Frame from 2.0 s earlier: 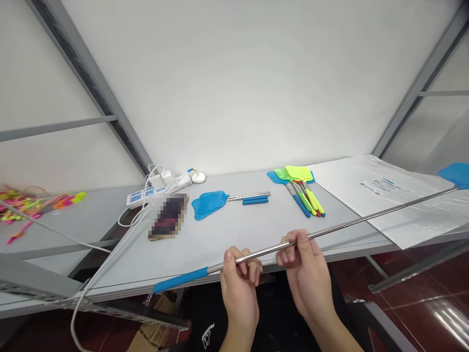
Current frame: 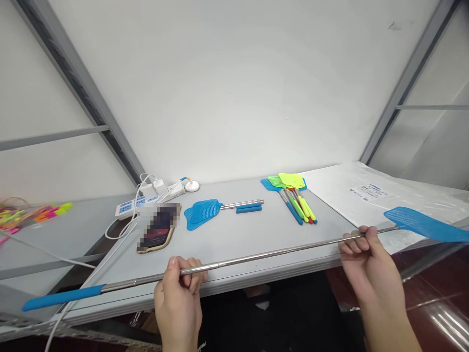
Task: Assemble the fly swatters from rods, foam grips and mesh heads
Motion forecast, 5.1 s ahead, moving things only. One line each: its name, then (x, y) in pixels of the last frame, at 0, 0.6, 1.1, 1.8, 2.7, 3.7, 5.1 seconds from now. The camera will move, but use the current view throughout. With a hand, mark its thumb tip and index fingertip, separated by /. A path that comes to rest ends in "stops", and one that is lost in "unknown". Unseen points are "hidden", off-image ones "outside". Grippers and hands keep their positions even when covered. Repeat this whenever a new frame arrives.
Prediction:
blue telescopic fly swatter: (260, 255) (304, 248) (325, 256) (294, 243) (283, 250) (299, 262) (292, 193)
left hand: (176, 257)/(185, 285) (185, 258)/(201, 281) (211, 257)/(224, 280) (148, 262)/(164, 283) (185, 252)/(193, 272) (192, 256)/(205, 275) (235, 245)/(233, 230)
right hand: (365, 225)/(360, 229) (329, 238)/(316, 242) (292, 251)/(280, 260) (317, 233)/(312, 234) (307, 235)/(298, 245) (303, 245)/(273, 232) (299, 195)/(296, 191)

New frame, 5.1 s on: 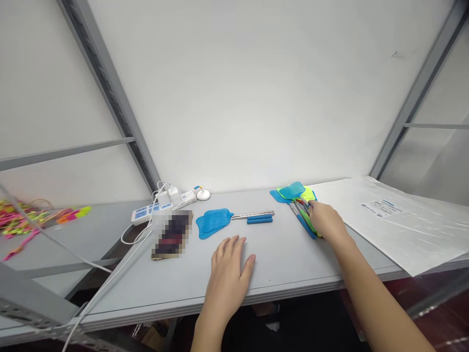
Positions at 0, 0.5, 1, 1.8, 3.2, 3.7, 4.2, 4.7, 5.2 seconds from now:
telescopic metal rod: (254, 213) (254, 213) (250, 215) (253, 190) hidden hidden (296, 201) (285, 201) (281, 206)
blue foam grip: (259, 221) (259, 221) (259, 221) (259, 221) (262, 226) (264, 216) (268, 225) (260, 225) (259, 225)
left hand: (249, 256)/(246, 240) (254, 257)/(251, 247) (254, 258)/(251, 248) (253, 261)/(249, 253) (253, 229)/(250, 228) (264, 215)/(263, 209) (268, 221)/(270, 222) (264, 220)/(263, 223) (264, 221)/(261, 219)
right hand: (312, 208)/(308, 204) (305, 209)/(303, 206) (253, 212)/(253, 204) (257, 192)/(258, 191) unknown

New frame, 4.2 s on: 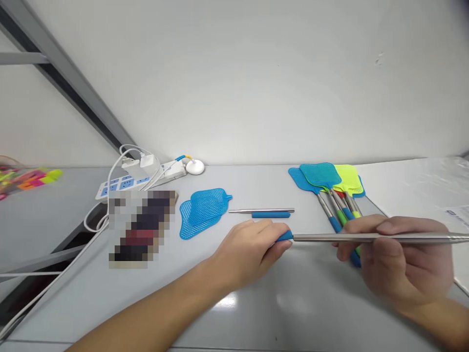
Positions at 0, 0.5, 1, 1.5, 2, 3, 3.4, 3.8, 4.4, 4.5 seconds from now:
telescopic metal rod: (374, 238) (334, 222) (323, 227) (299, 230) (291, 238) (293, 250) (292, 243) (292, 244) (253, 228) (250, 238)
blue foam grip: (283, 237) (271, 234) (269, 233) (272, 233) (254, 236) (262, 244) (273, 243) (281, 246) (265, 230) (264, 234)
left hand: (287, 244)/(287, 239) (280, 239)/(276, 241) (278, 241)/(273, 232) (280, 239)/(272, 233) (234, 202)/(264, 213) (245, 205)/(271, 226) (270, 216)/(274, 232) (292, 253)/(277, 247) (269, 232)/(269, 234) (268, 237)/(270, 241)
right hand: (373, 234)/(379, 230) (337, 216)/(348, 222) (324, 235)/(337, 233) (324, 240)/(321, 228) (317, 243)/(305, 240) (307, 259)/(295, 254) (305, 253)/(294, 247) (307, 246)/(298, 234) unknown

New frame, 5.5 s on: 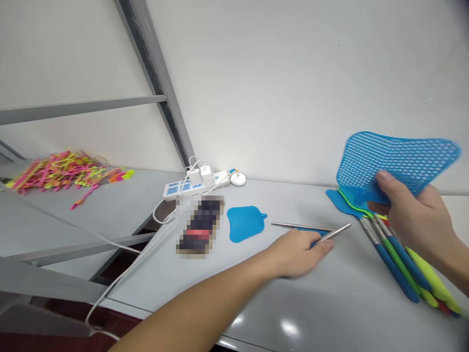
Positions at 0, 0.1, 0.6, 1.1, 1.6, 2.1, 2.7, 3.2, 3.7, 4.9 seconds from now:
telescopic metal rod: (324, 239) (322, 236) (338, 250) (337, 250) (345, 252) (347, 258) (331, 250) (345, 255) (349, 260) (352, 252)
blue foam grip: (314, 244) (312, 243) (323, 256) (322, 255) (320, 265) (318, 276) hidden hidden (314, 289) (290, 279)
blue mesh swatter head: (394, 166) (419, 179) (423, 213) (418, 215) (412, 217) (407, 223) (412, 227) (408, 229) (408, 235) outside
left hand: (334, 243)/(322, 261) (334, 240)/(320, 259) (347, 253)/(322, 263) (349, 254)/(324, 265) (352, 254)/(335, 277) (348, 252)/(339, 277) (333, 251)/(315, 262) (355, 256)/(351, 285) (355, 256)/(353, 279) (354, 250)/(337, 272)
right hand: (370, 176)/(371, 190) (405, 183)/(409, 201) (414, 220)/(403, 240) (401, 221)/(400, 243) (392, 223)/(393, 245) (382, 231)/(388, 256) (377, 232)/(381, 259) (357, 241)/(367, 266) (358, 239)/(376, 266) (366, 233)/(392, 265)

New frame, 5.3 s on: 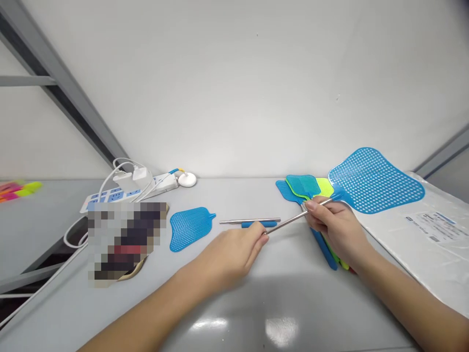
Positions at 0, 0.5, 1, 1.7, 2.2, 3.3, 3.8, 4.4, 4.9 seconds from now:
telescopic metal rod: (275, 229) (287, 252) (283, 243) (331, 257) (355, 299) hidden hidden hidden hidden
blue foam grip: (207, 282) (205, 272) (203, 265) (207, 254) (84, 339) hidden hidden hidden hidden
blue mesh swatter head: (374, 181) (399, 199) (398, 208) outside hidden hidden hidden hidden hidden
left hand: (263, 237)/(258, 247) (278, 257)/(271, 271) (273, 251)/(262, 255) (278, 260)/(266, 262) unknown
right hand: (306, 201)/(320, 222) (276, 239)/(294, 264) (279, 231)/(296, 258) (428, 251)/(431, 290) (468, 298)/outside unknown

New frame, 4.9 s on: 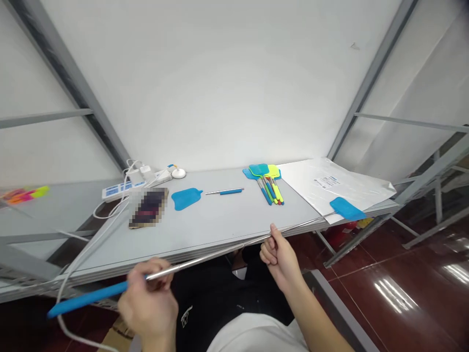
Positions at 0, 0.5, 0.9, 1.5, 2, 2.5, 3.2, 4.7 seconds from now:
telescopic metal rod: (234, 248) (243, 236) (249, 236) (262, 235) (270, 235) (278, 234) (284, 236) (286, 250)
blue foam grip: (89, 298) (132, 272) (149, 264) (177, 261) (185, 271) (206, 263) (212, 261) (216, 264)
blue mesh swatter head: (347, 208) (353, 200) (343, 203) (344, 202) (342, 196) (341, 197) (346, 200) (352, 227)
left hand: (143, 268)/(158, 281) (162, 253)/(176, 257) (147, 261)/(173, 251) (167, 262)/(164, 260) (160, 267)/(178, 266) (177, 260)/(189, 266) (188, 254)/(200, 263) (191, 254)/(202, 265)
right hand: (275, 225)/(275, 247) (267, 222)/(260, 220) (268, 228)/(261, 233) (263, 233)/(259, 235) (258, 241)/(256, 242) (250, 247)/(247, 243) (251, 250)/(251, 246) (253, 263)/(256, 256)

